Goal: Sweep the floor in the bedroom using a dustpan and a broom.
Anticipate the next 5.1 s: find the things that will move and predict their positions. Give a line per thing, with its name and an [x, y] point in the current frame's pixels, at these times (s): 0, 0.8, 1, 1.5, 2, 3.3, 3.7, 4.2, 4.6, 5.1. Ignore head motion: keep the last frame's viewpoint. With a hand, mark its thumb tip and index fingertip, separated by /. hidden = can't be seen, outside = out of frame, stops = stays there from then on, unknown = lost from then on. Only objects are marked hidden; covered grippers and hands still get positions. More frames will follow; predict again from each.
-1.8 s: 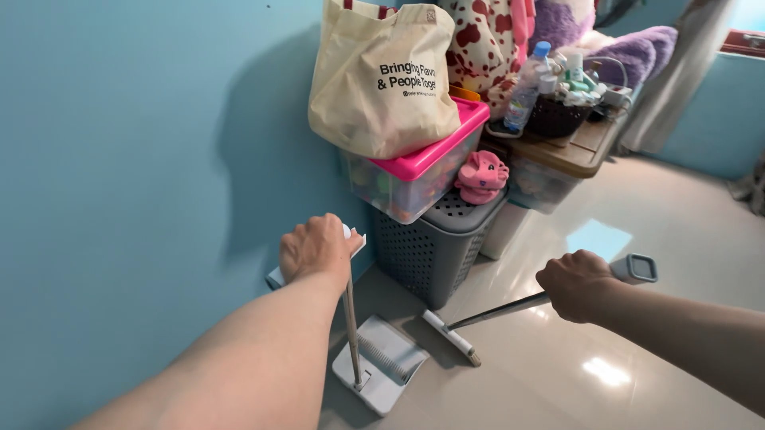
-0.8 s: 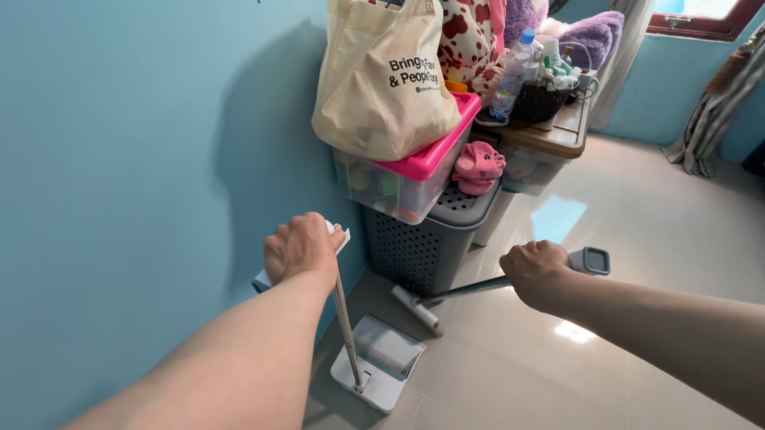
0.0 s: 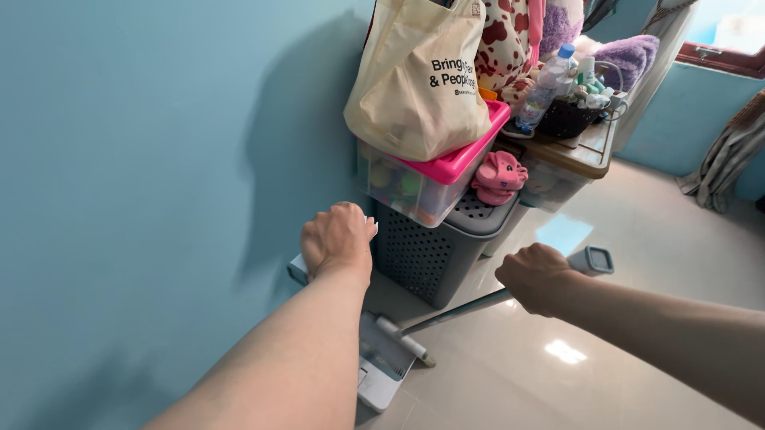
white long-handled dustpan: [380, 368] [391, 363] [392, 357] [391, 364] [382, 374] [358, 359] [362, 364] [376, 371] [415, 399] outside
white broom with metal pole: [478, 303] [454, 297] [444, 286] [440, 301] [474, 332] [433, 309] [450, 331] [489, 361] [546, 384] outside
left hand: [375, 222]/[351, 238] [380, 224]/[352, 231] [379, 225]/[351, 233] [380, 225]/[351, 231] [382, 231]/[352, 238] [334, 231]/[302, 239] [332, 230]/[302, 234] [369, 240]/[347, 241] [400, 250]/[378, 255] [537, 287]/[501, 278]
right hand: [542, 297]/[528, 289] [494, 306]/[491, 299] [487, 293]/[486, 293] [487, 319]/[480, 312] [524, 348]/[518, 336] [454, 319]/[469, 326] [475, 341]/[489, 349] [532, 384]/[543, 398] [594, 409]/[605, 413] outside

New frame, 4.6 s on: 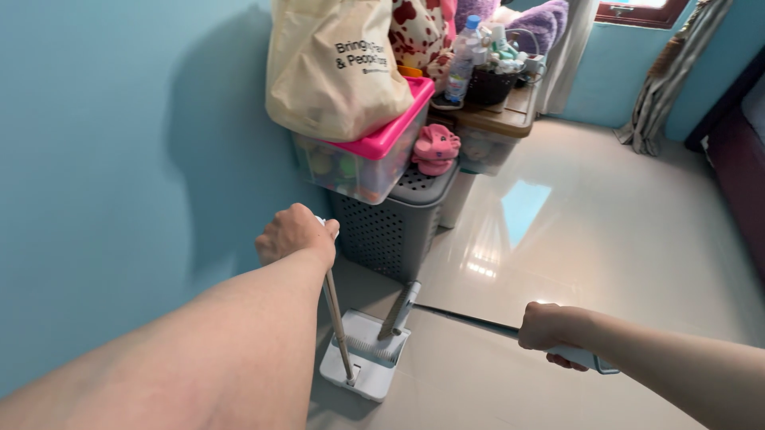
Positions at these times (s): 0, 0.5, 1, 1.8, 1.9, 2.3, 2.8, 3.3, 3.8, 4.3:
white long-handled dustpan: [363, 356] [472, 377] [628, 405] [675, 371] [673, 376] [670, 376] [670, 373] [672, 370] [678, 375] [678, 378]
white broom with metal pole: [489, 325] [599, 360] outside outside outside outside outside outside outside outside
left hand: [331, 227]/[312, 236] [456, 238]/[426, 236] [625, 258]/[602, 258] [708, 255]/[679, 253] [704, 255]/[679, 255] [705, 244]/[691, 245] [697, 239]/[684, 241] [703, 246]/[678, 245] [716, 257]/[689, 254] [731, 265]/[689, 256]
right hand: [528, 337]/[539, 339] [654, 381]/[667, 392] outside outside outside outside outside outside outside outside

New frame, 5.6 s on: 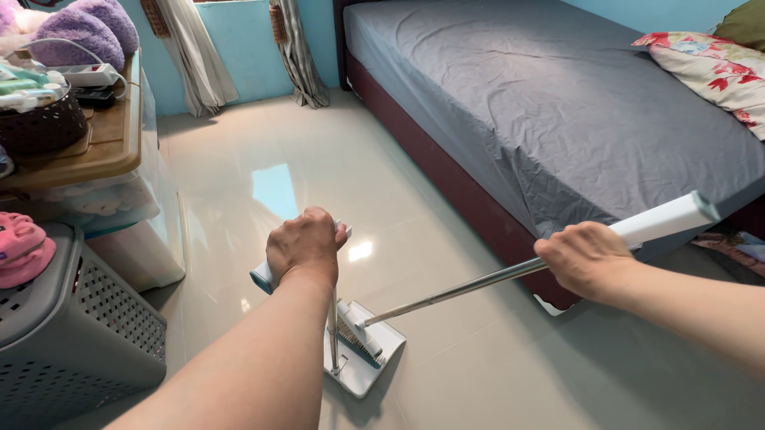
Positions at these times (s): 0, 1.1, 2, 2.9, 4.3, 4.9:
white long-handled dustpan: [362, 351] [357, 347] [361, 346] [365, 333] [454, 332] [473, 360]
white broom with metal pole: [502, 276] [522, 261] [498, 288] [491, 308] [507, 299] [529, 287]
left hand: [343, 225]/[312, 237] [338, 220]/[312, 234] [348, 219]/[321, 228] [347, 201]/[323, 207] [399, 255]/[368, 271] [424, 235]/[411, 240]
right hand: [555, 253]/[550, 255] [596, 232]/[594, 235] [547, 287]/[544, 284] [525, 317]/[537, 324] [558, 314]/[556, 320] [581, 287]/[559, 283]

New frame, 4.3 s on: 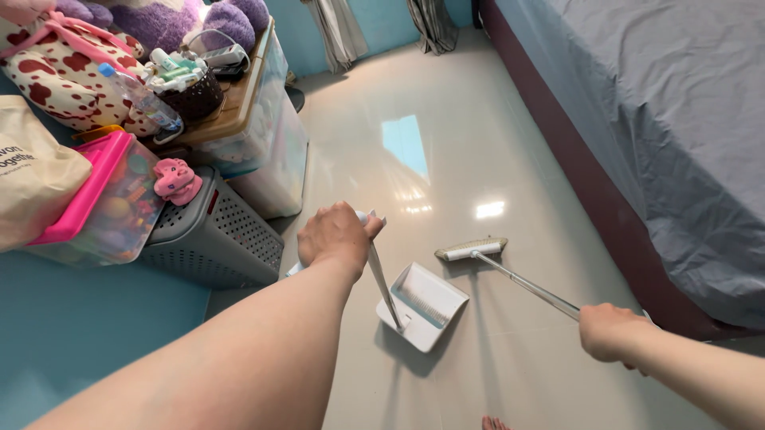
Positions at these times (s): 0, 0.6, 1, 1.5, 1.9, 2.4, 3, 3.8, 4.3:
white long-handled dustpan: [421, 307] [435, 339] [487, 367] [586, 418] outside outside outside outside outside
white broom with metal pole: [547, 296] [563, 289] [624, 279] [706, 282] [678, 282] [671, 306] [700, 381] [692, 386] [699, 316]
left hand: [381, 223]/[353, 232] [404, 208]/[395, 211] [471, 254]/[452, 262] [521, 276]/[498, 291] [527, 281]/[495, 293] [544, 288]/[520, 301] [551, 268]/[530, 286] [564, 272]/[538, 287] [535, 276]/[507, 305]
right hand: [606, 331]/[606, 337] [633, 307]/[610, 295] [697, 286]/[665, 265] outside/[764, 270] [750, 290]/[725, 280] outside/[737, 294] outside outside outside

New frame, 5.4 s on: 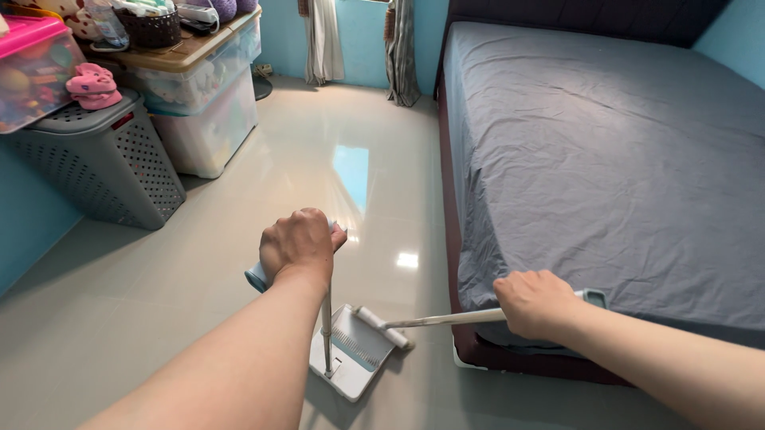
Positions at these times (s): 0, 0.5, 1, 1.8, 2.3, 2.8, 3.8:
white long-handled dustpan: [353, 352] [352, 354] [351, 353] [378, 365] [392, 365] [396, 367] [374, 357]
white broom with metal pole: [470, 318] [463, 297] [440, 309] [486, 301] [532, 294] [481, 319] [511, 279]
left hand: [338, 228]/[313, 243] [340, 229]/[314, 241] [343, 234]/[316, 239] [380, 232]/[355, 243] [369, 233]/[340, 238] [398, 247]/[366, 258] [358, 232]/[327, 241]
right hand: [513, 305]/[510, 299] [509, 296]/[523, 286] [476, 299]/[474, 298] [534, 283]/[533, 284] [583, 300]/[599, 285] [525, 314]/[523, 317] [555, 285]/[575, 268]

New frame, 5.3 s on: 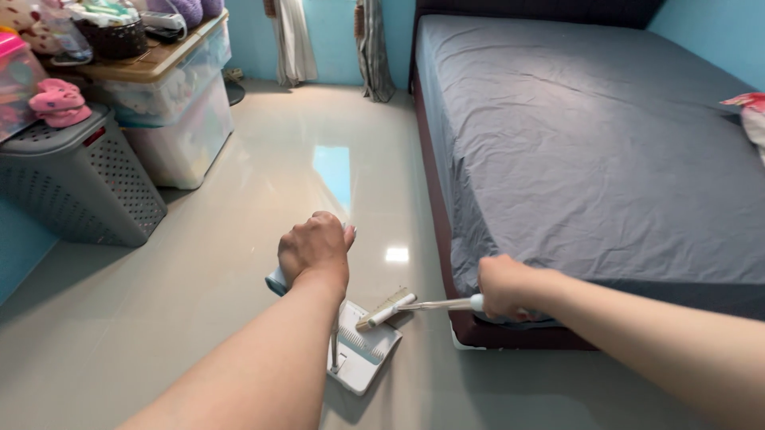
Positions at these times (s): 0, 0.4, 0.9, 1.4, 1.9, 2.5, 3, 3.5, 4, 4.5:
white broom with metal pole: [454, 303] [452, 314] [457, 331] [465, 347] [465, 346] [465, 346] [465, 343] [464, 335] [460, 321] [455, 280]
left hand: [353, 229]/[322, 238] [340, 229]/[310, 243] [340, 233]/[306, 243] [344, 228]/[317, 234] [345, 225]/[320, 233] [344, 224]/[319, 233] [343, 224]/[317, 233] [342, 228]/[313, 228] [357, 236]/[325, 229] [344, 236]/[324, 238]
right hand: [497, 313]/[495, 300] [498, 321]/[497, 316] [500, 351]/[496, 340] [512, 381]/[512, 369] [515, 382]/[513, 370] [517, 381]/[517, 370] [514, 378]/[516, 363] [515, 364]/[512, 348] [505, 345]/[506, 332] [496, 293]/[514, 289]

